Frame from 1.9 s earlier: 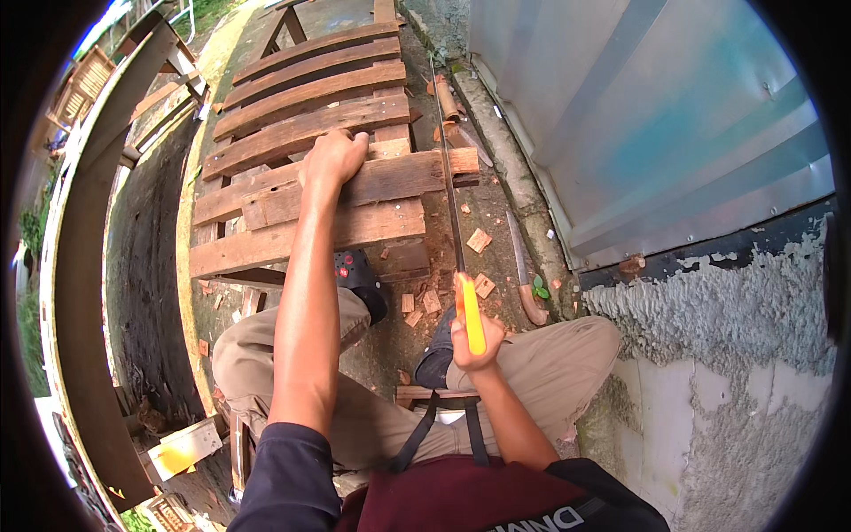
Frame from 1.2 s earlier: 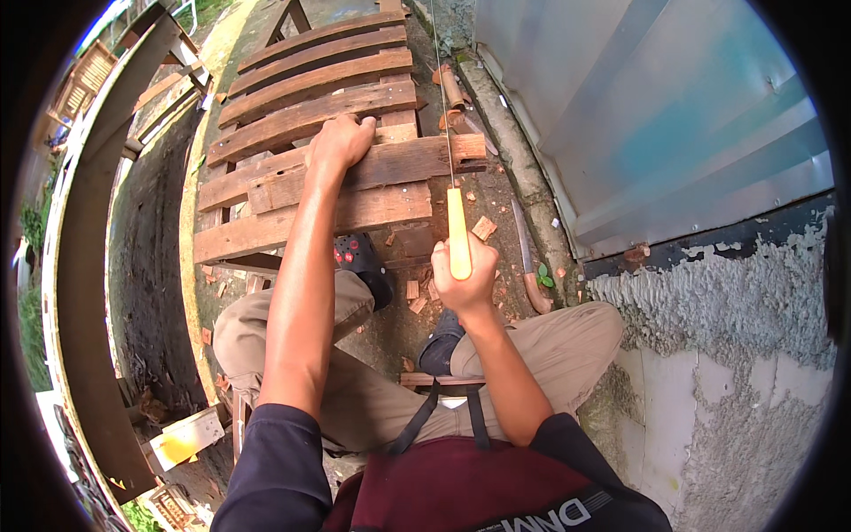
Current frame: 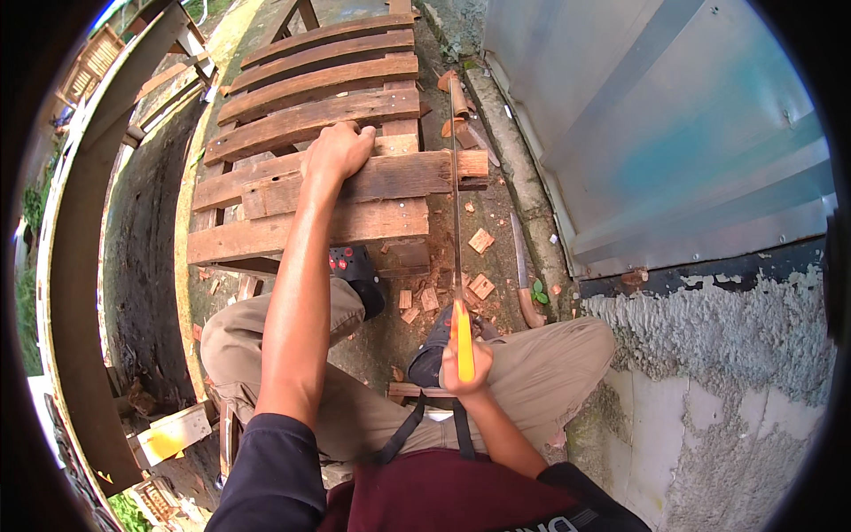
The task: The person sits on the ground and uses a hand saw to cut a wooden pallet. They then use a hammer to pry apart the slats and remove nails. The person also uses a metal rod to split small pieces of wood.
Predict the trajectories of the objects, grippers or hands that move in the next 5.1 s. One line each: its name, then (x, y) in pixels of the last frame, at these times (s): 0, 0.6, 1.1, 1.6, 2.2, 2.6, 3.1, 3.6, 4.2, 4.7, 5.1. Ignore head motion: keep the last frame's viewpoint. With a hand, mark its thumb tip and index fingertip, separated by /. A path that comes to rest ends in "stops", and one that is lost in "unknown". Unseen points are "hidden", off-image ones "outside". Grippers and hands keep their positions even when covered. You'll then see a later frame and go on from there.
hand saw with yellow-orange handle: (457, 259) (461, 281) (465, 260) (463, 276) (447, 284) (435, 147) (435, 166) (455, 262) (467, 206) (476, 279) (467, 213)
right hand: (448, 351)/(449, 350) (452, 374)/(455, 375) (455, 357)/(457, 358) (454, 370)/(456, 368) (445, 372)/(448, 368) (429, 262)/(438, 267) (427, 269)/(432, 271) (452, 351)/(456, 352) (459, 295)/(461, 297) (460, 381)/(464, 385) (455, 301)/(459, 303)

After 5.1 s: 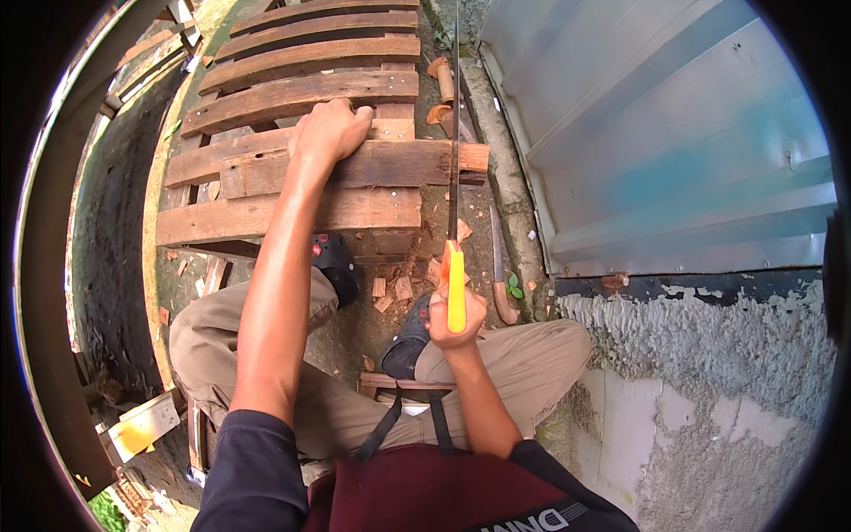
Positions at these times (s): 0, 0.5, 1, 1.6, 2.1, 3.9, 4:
hand saw with yellow-orange handle: (453, 206) (450, 210) (448, 201) (456, 334) (481, 222) (464, 251) (464, 251)
short notched wooden plank: (359, 165) (357, 162) (360, 161) (358, 156) (405, 131) (381, 310) (379, 311)
left hand: (364, 109)/(342, 118) (359, 109)/(341, 112) (357, 113)/(343, 114) (371, 101)/(351, 100) (461, 166)/(441, 101) (368, 294)/(355, 286) (358, 299)/(344, 300)
right hand: (437, 297)/(441, 299) (433, 299)/(435, 302) (431, 296)/(434, 301) (467, 452)/(470, 454) (467, 276)/(480, 269) (481, 275)/(493, 275) (482, 276)/(493, 284)

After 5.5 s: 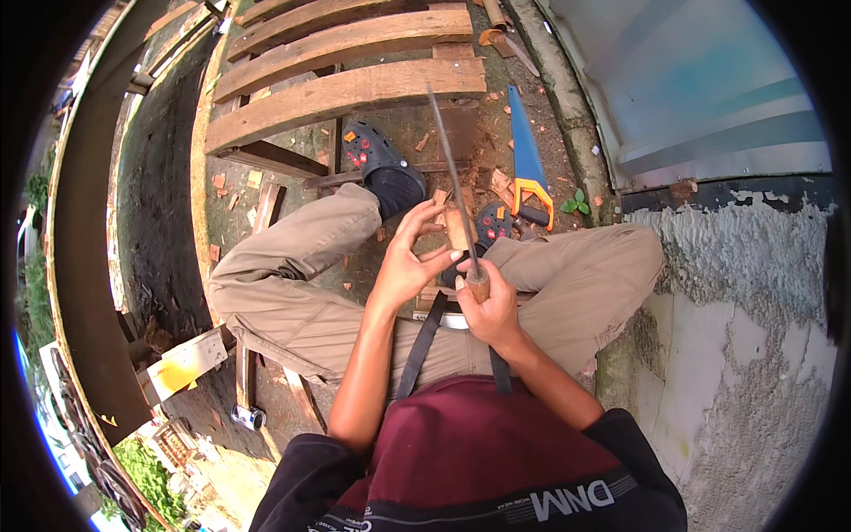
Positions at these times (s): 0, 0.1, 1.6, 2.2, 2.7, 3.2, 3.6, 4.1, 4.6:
short notched wooden plank: (457, 229) (464, 222) (355, 245) (352, 243) (351, 243) (352, 242) (349, 237) (348, 254) (359, 255)
machete with wooden handle: (456, 186) (467, 170) (246, 261) (253, 254) (253, 257) (258, 260) (222, 281) (266, 292) (253, 281)
left hand: (455, 252)/(443, 209) (463, 253)/(449, 204) (370, 263)/(333, 230) (366, 261)/(328, 228) (367, 260)/(329, 228) (368, 260)/(329, 228) (364, 258)/(325, 228) (373, 271)/(326, 237) (377, 273)/(339, 245)
right hand: (461, 281)/(465, 265) (472, 269)/(476, 256) (389, 282)/(388, 269) (392, 279)/(390, 268) (391, 280)/(390, 271) (392, 279)/(393, 270) (383, 278)/(380, 268) (380, 286)/(383, 278) (391, 295)/(395, 283)

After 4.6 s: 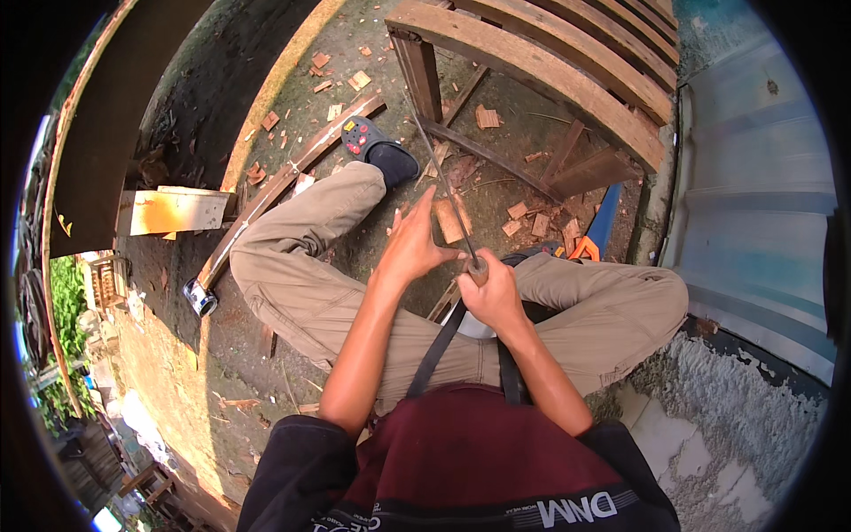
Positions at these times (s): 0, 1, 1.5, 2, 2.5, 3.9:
short notched wooden plank: (449, 221) (438, 211) (420, 210) (428, 204) (430, 204) (440, 205)
machete with wooden handle: (447, 186) (443, 187) (434, 179) (400, 195) (392, 197) (447, 177)
left hand: (453, 247)/(437, 199) (433, 227)/(421, 188) (395, 213)/(390, 199) (397, 209)/(390, 197) (398, 210)/(391, 199) (437, 206)/(424, 188)
right hand: (466, 275)/(473, 266) (465, 259)/(471, 247) (456, 265)/(459, 258) (432, 275)/(439, 252) (435, 275)/(441, 255) (467, 269)/(470, 257)

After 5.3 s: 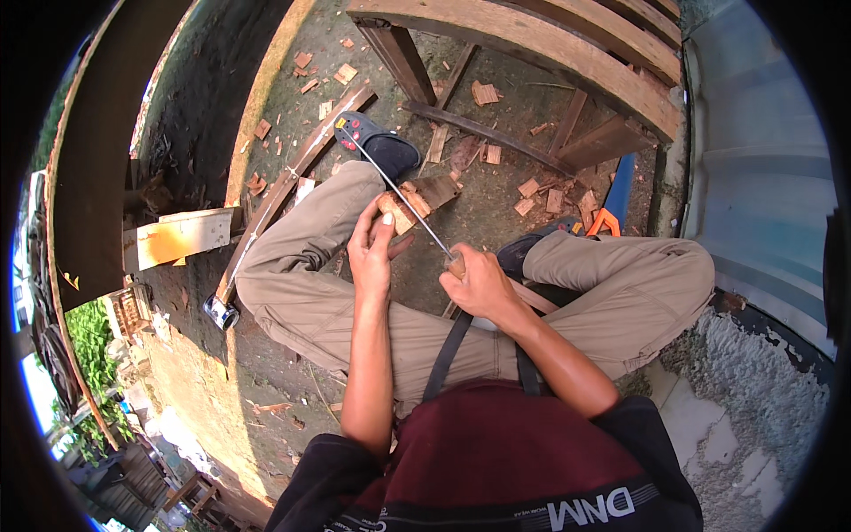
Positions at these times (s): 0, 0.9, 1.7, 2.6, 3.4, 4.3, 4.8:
short notched wooden plank: (420, 201) (407, 174) (380, 182) (421, 190) (415, 135) (494, 171) (484, 187)
machete with wooden handle: (403, 198) (439, 170) (450, 177) (504, 145) (516, 141) (434, 210) (456, 225)
left hand: (388, 214)/(383, 196) (358, 162)/(354, 139) (308, 173)/(316, 151) (413, 171)/(405, 142) (444, 144)/(413, 120) (514, 220)/(495, 164) (492, 236)/(474, 177)
right hand: (447, 274)/(452, 254) (463, 256)/(464, 250) (461, 249)/(467, 249) (487, 227)/(496, 231) (522, 218)/(533, 222) (548, 222)/(560, 204) (551, 215)/(558, 191)

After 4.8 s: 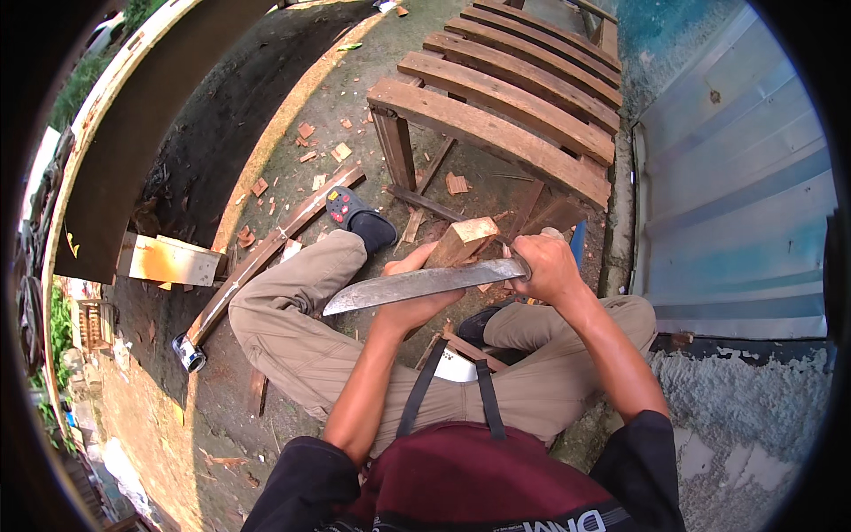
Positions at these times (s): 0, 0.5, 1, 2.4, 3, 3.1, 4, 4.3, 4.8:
short notched wooden plank: (457, 247) (431, 283) (401, 233) (414, 246) hidden hidden (416, 247) (416, 249) (427, 250)
machete with wooden handle: (432, 281) (404, 268) (461, 195) (417, 213) (416, 217) (416, 217) (417, 215) (417, 216) (434, 220)
left hand: (462, 286)/(451, 239) (451, 253)/(445, 230) (435, 245)/(404, 218) (446, 255)/(403, 233) unknown
right hand: (509, 273)/(514, 253) (493, 289)/(504, 273) (455, 272)/(465, 282) (420, 286)/(429, 287) (420, 286)/(430, 289) (420, 286)/(430, 289) (424, 287)/(434, 291) (425, 286)/(434, 288) (436, 291)/(446, 298)

